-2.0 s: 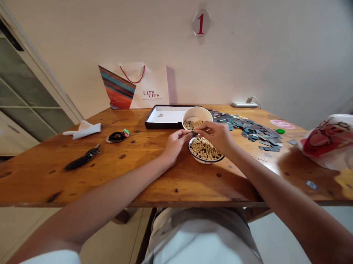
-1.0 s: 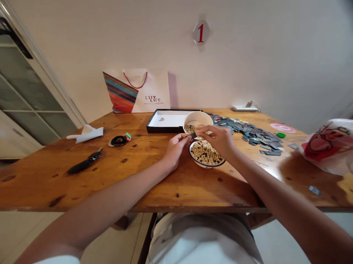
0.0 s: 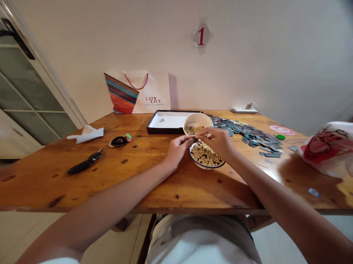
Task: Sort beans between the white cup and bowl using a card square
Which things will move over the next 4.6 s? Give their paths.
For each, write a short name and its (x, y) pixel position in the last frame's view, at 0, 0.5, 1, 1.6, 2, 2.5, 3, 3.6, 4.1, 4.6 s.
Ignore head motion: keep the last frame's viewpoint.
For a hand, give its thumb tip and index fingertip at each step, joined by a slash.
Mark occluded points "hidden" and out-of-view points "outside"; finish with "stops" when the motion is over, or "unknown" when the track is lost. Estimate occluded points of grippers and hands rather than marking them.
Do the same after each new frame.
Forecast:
left hand: (194, 139)/(196, 136) (191, 137)/(193, 136) (194, 137)/(194, 136) (193, 138)/(193, 136) (194, 138)/(194, 137) (190, 135)/(191, 134) (194, 137)/(193, 136) (195, 138)/(194, 136) (195, 139)/(195, 137) (189, 137)/(189, 135)
right hand: (200, 136)/(197, 136) (197, 140)/(195, 141) (200, 136)/(198, 136) (198, 139)/(196, 140) (200, 137)/(197, 138) (199, 138)/(196, 139) (199, 137)/(197, 138) (199, 137)/(197, 139) (198, 139)/(197, 140) (204, 133)/(204, 132)

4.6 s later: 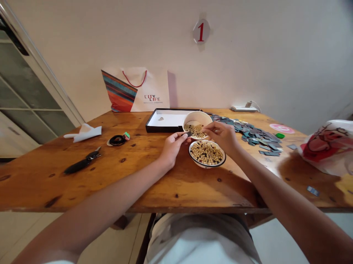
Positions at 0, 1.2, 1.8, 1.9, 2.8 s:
right hand: (204, 131)/(204, 131) (199, 138)/(195, 139) stops

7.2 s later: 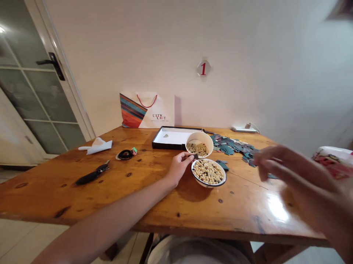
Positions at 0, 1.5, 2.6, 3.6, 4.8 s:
small dark card square: (195, 156) (191, 157) (201, 155) (202, 151) (199, 156)
right hand: (265, 162)/(256, 164) (196, 146)/(195, 148) (207, 154)/(206, 156) (205, 157)/(205, 157) (203, 156)/(201, 155)

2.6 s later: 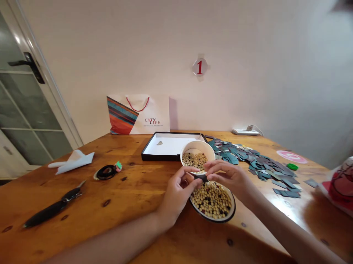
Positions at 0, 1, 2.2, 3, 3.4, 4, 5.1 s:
left hand: (201, 180)/(199, 173) (201, 180)/(201, 182) (200, 178)/(198, 182) (202, 181)/(198, 184) stops
right hand: (210, 177)/(209, 178) (208, 181)/(206, 179) (205, 178)/(201, 177) stops

